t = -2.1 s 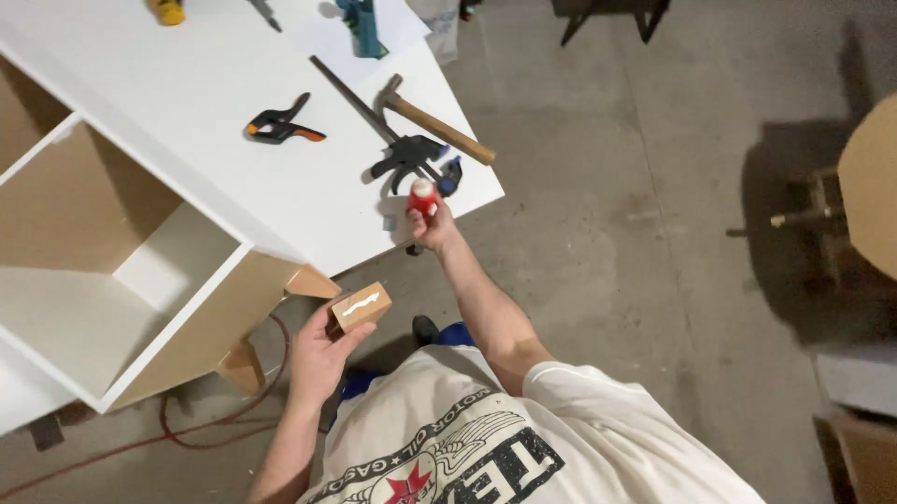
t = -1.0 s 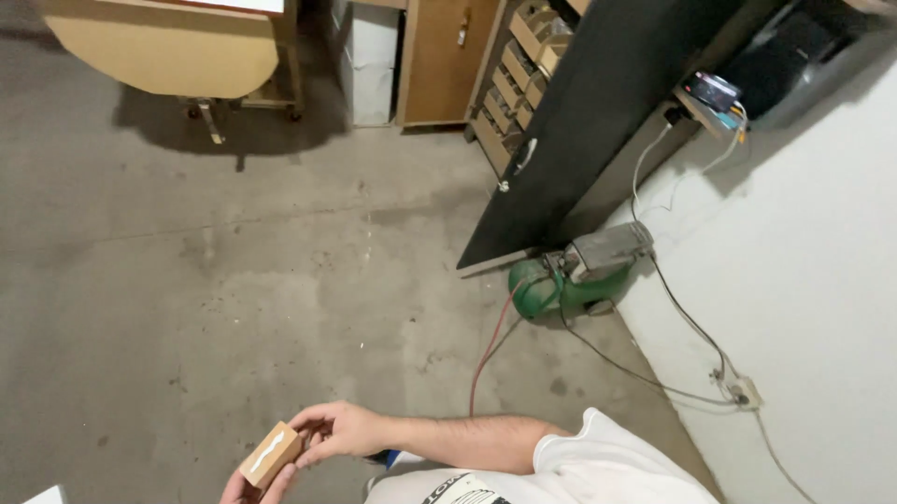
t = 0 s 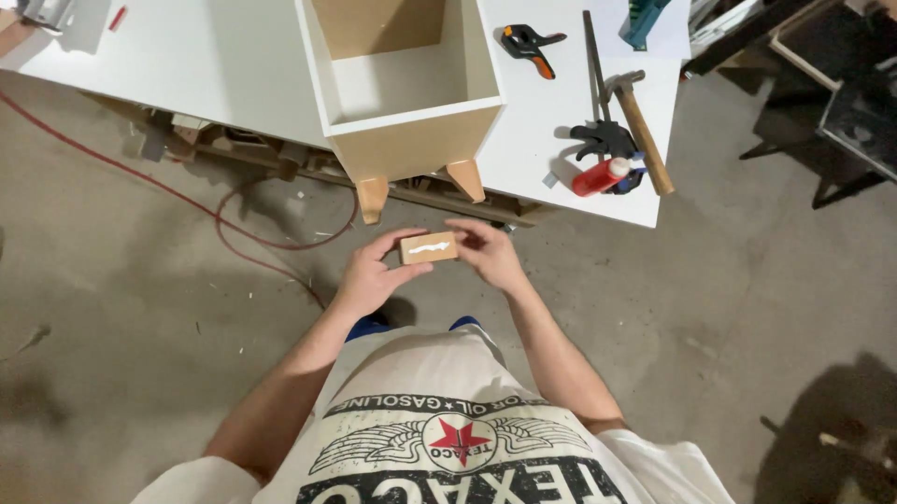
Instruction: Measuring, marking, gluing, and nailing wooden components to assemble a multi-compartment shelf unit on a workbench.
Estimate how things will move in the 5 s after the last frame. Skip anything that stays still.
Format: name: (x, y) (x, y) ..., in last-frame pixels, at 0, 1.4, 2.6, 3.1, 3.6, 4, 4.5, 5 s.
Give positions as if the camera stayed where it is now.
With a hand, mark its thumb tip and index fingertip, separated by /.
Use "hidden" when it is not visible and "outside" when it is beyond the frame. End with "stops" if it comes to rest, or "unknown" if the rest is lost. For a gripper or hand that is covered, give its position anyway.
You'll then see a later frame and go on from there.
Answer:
tapered wooden leg block: (428, 248) (411, 176) (395, 186) (395, 185) (393, 185) (393, 188) (396, 188) (403, 183)
red glue bottle: (598, 178) (508, 153) (453, 118) (449, 112) (435, 106) (441, 109) (454, 107) (474, 97)
left hand: (430, 272)/(422, 234) (419, 197)/(401, 160) (408, 204)/(396, 166) stops
right hand: (456, 246)/(459, 222) (475, 186)/(523, 105) (418, 129)/(448, 82) (411, 132)/(442, 69) (401, 126)/(428, 73) (404, 118)/(430, 71) (418, 109)/(443, 71) (437, 101)/(467, 64)

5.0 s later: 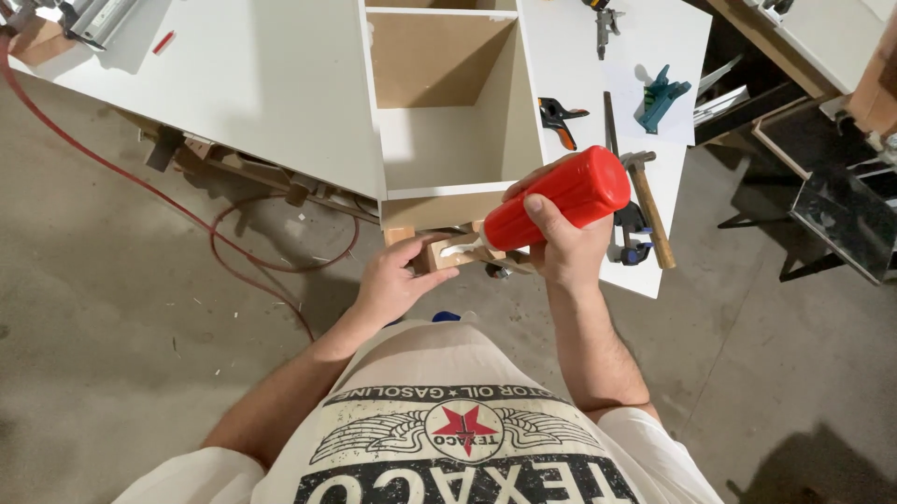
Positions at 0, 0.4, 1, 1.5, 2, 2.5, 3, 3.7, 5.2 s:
tapered wooden leg block: (454, 252) (449, 249) (435, 265) (428, 262) (408, 255) (397, 234) stops
red glue bottle: (555, 200) (583, 201) (564, 215) stops
left hand: (454, 274)/(445, 236) (450, 270)/(436, 232) (437, 269)/(422, 250) (422, 262)/(415, 251) (381, 257)/(363, 200) (376, 236)/(393, 190) stops
right hand: (521, 200)/(552, 170) (559, 202)/(589, 163) (571, 213)/(552, 215) (504, 243)/(483, 259) (411, 244)/(404, 250) (400, 225)/(396, 231) (401, 221)/(396, 225) stops

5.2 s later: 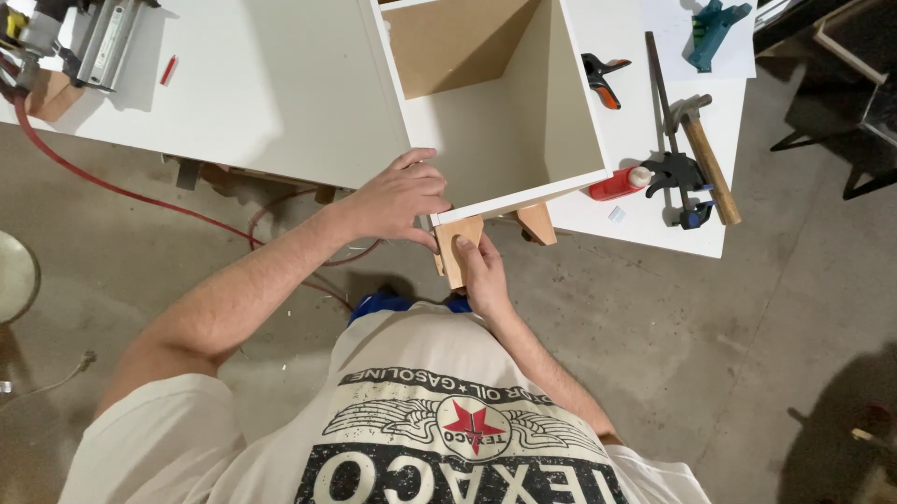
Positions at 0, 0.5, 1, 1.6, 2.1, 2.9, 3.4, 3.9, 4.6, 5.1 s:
left hand: (439, 253)/(448, 211) (438, 256)/(445, 212) (437, 255)/(441, 213) (438, 255)/(441, 214) (438, 256)/(439, 215) (439, 255)/(440, 215) (438, 253)/(442, 213) (430, 247)/(442, 199) (429, 234)/(424, 203) (429, 234)/(421, 207)

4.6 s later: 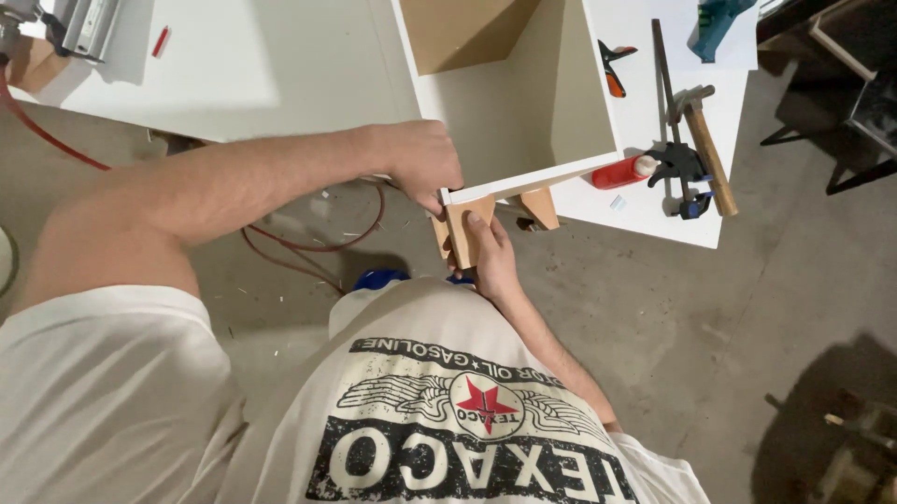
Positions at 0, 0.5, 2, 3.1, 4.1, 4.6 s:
left hand: (439, 218)/(434, 186) (439, 218)/(431, 190) (439, 225)/(431, 191) (440, 225)/(431, 192) (439, 245)/(468, 164) (415, 257)/(424, 287)
right hand: (475, 214)/(466, 216) (474, 215)/(465, 218) (472, 216)/(464, 218) (471, 214)/(462, 215) (491, 221)/(462, 223) (601, 181)/(644, 166)

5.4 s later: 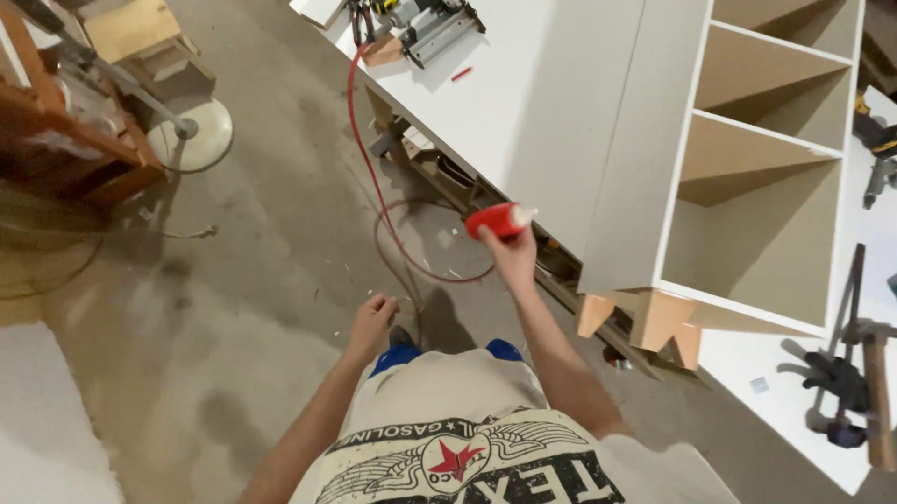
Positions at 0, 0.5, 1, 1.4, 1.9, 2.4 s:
red glue bottle: (500, 220) (515, 89) stops
pneumatic nail gun: (432, 27) (432, 27) (435, 0) outside (421, 78) (494, 275)
red air hose: (385, 213) (385, 213) (370, 111) (369, 86) (331, 102) (368, 213)
left hand: (396, 297)/(396, 311) (351, 144)/(354, 146) (364, 65)/(361, 62) (379, 71)/(380, 70) (389, 91)/(401, 105) (456, 257)/(450, 284)
right hand: (483, 229)/(509, 212) (495, 102)/(524, 96) outside/(427, 19) outside/(426, 2) (395, 87)/(402, 85) (426, 319)/(438, 307)

